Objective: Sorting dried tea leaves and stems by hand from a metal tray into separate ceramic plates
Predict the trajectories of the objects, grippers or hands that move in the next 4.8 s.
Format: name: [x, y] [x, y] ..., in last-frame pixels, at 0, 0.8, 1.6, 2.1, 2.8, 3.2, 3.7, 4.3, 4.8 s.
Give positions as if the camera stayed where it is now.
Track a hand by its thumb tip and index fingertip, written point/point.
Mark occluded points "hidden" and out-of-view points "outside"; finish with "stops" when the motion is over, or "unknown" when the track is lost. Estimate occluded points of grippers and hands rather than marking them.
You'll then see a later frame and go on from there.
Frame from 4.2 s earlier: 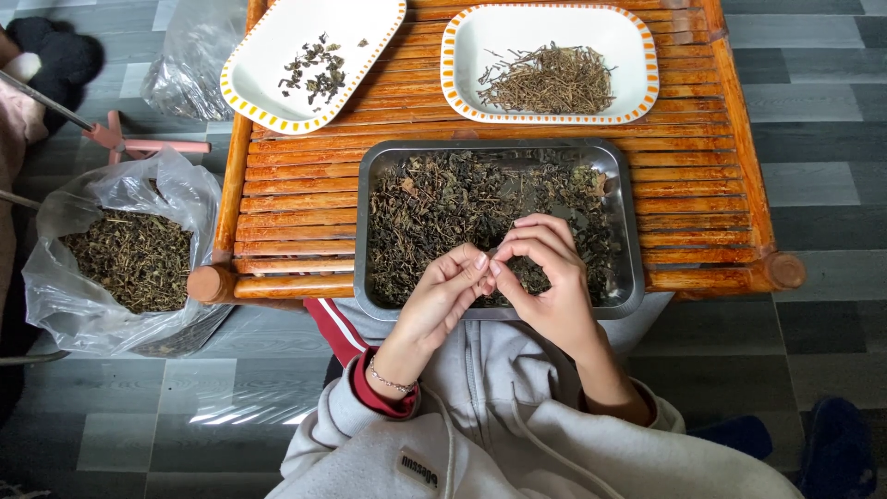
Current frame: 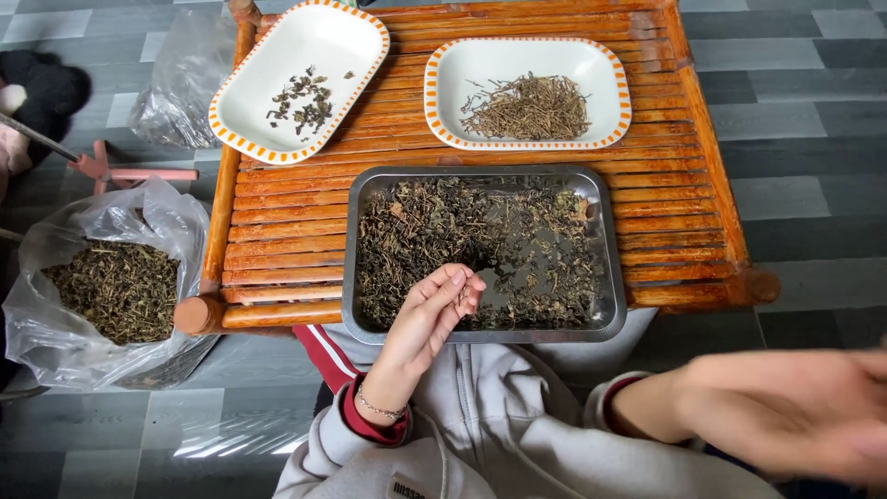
right hand: [842, 412]/[863, 380] [470, 294]/[468, 282] [478, 283]/[477, 283] [479, 281]/[480, 282] stops

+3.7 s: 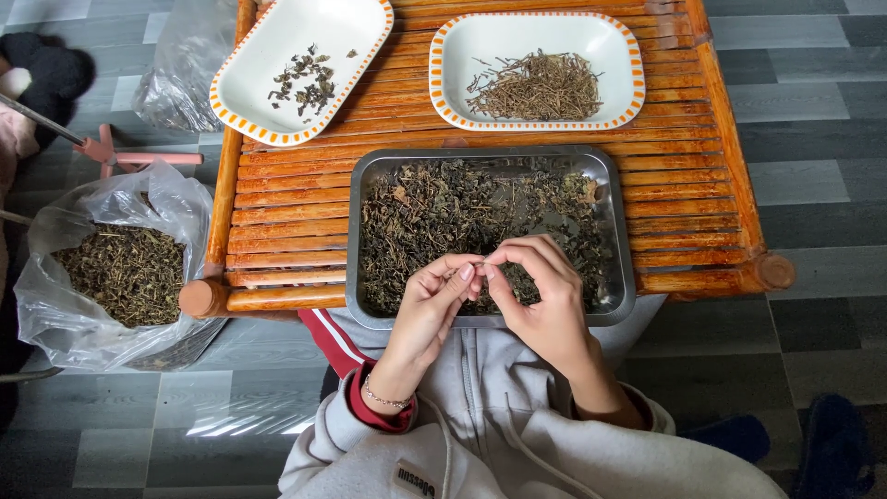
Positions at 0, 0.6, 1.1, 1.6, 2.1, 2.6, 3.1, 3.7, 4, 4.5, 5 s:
small bunch of dried tea stems: [477, 270] [475, 270] [475, 270] [475, 270] [474, 269] [455, 267] [440, 242] [485, 79] hidden hidden hidden
left hand: [469, 268]/[485, 260] [467, 266]/[482, 260] [466, 266]/[480, 262] [467, 266]/[482, 263] [466, 266]/[479, 265] [449, 248]/[468, 239] [426, 225]/[454, 202] [483, 53]/[489, 52] [509, 12]/[488, 14] [445, 156]/[459, 129] [390, 233]/[396, 201]
right hand: [490, 266]/[488, 264] [490, 267]/[486, 266] [489, 268]/[487, 266] [491, 266]/[488, 267] [489, 267]/[485, 267] [504, 257]/[496, 255] [515, 248]/[508, 242] [507, 267]/[508, 258] [507, 274]/[507, 263] [510, 269]/[506, 261] [508, 238]/[502, 227]

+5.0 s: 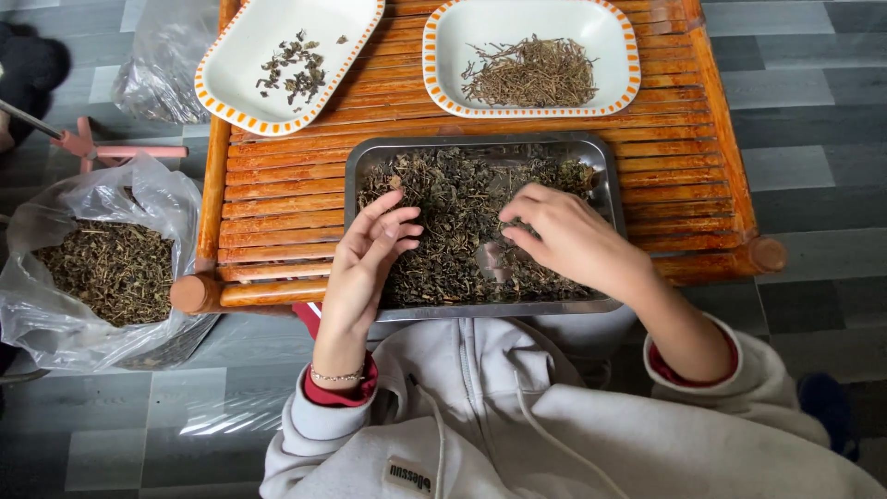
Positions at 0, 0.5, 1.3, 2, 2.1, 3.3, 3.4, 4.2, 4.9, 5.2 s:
pinch of dried tea leaves: hidden hidden [467, 208] [461, 234] [456, 237] [467, 239] [468, 242] [467, 244] [444, 250] [446, 252]
left hand: [394, 226]/[400, 193] [403, 227]/[411, 198] [470, 266]/[475, 232] [441, 214]/[467, 195] [441, 213]/[473, 200] [438, 214]/[489, 202] [436, 214]/[490, 204] [456, 226]/[483, 207] [470, 234]/[485, 225] [476, 236]/[489, 226]
right hand: [513, 230]/[506, 219] [456, 213]/[441, 177] [474, 215]/[460, 194] [478, 239]/[467, 230] [472, 242]/[460, 233] [496, 248]/[489, 239] [497, 248]/[492, 241] [502, 231]/[499, 228] [487, 238]/[487, 237] [491, 234]/[493, 236]

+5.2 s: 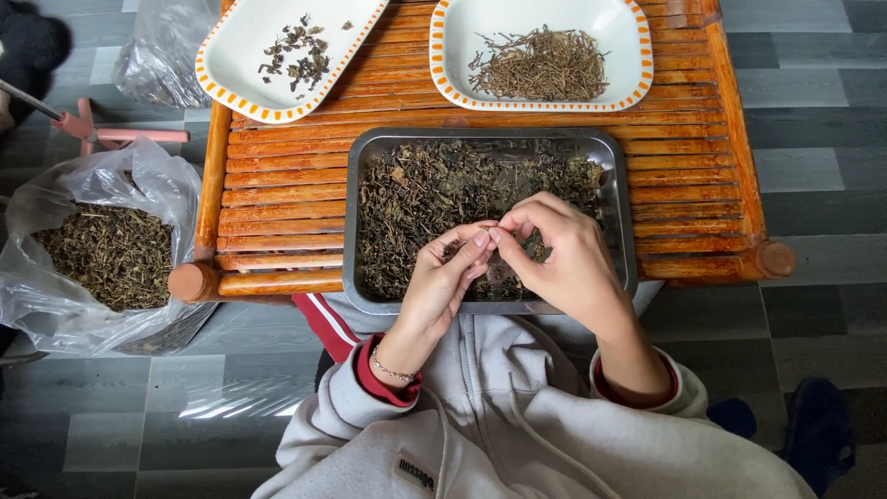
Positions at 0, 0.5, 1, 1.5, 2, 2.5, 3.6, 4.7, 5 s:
single dried tea stem: [489, 229] [482, 229] [486, 235] [499, 255] [504, 278] [500, 283] [497, 264] hidden hidden
left hand: [483, 235]/[496, 225] [476, 236]/[491, 226] [482, 239]/[495, 236] [495, 257]/[505, 261] [494, 279]/[509, 277] [492, 284]/[507, 286] [491, 266]/[502, 270] [442, 223]/[448, 234] [445, 223]/[464, 219]
right hand: [501, 235]/[503, 236] [494, 231]/[490, 225] [494, 228]/[490, 229] [513, 248]/[507, 250] [522, 271]/[517, 276] [513, 278]/[512, 283] [515, 258]/[515, 264] [573, 82]/[571, 76] [524, 183]/[513, 179]

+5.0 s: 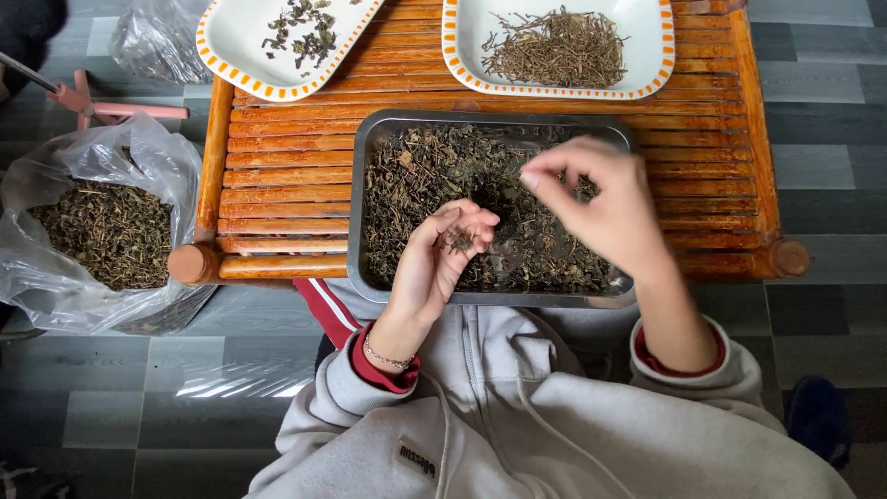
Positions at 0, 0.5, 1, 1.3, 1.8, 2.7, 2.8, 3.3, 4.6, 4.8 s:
pinch of dried tea leaves: [459, 240] [455, 240] [457, 241] [462, 245] [466, 248] [478, 258] [479, 258] [480, 258] [448, 238] [449, 239]
left hand: [451, 213]/[471, 209] [438, 206]/[476, 181] [440, 207]/[479, 180] [442, 210]/[483, 185] [447, 204]/[492, 180] [461, 221]/[501, 210] [462, 222]/[500, 213] [466, 222]/[502, 216] [485, 230]/[501, 212] [485, 231]/[501, 212]
right hand: [536, 174]/[525, 169] [482, 248]/[479, 233] [472, 254]/[476, 236] [485, 240]/[477, 233] [517, 216]/[513, 209] [495, 247]/[485, 244] [496, 251]/[491, 250] [497, 246]/[500, 246] [526, 215]/[527, 216] [526, 220]/[521, 222]

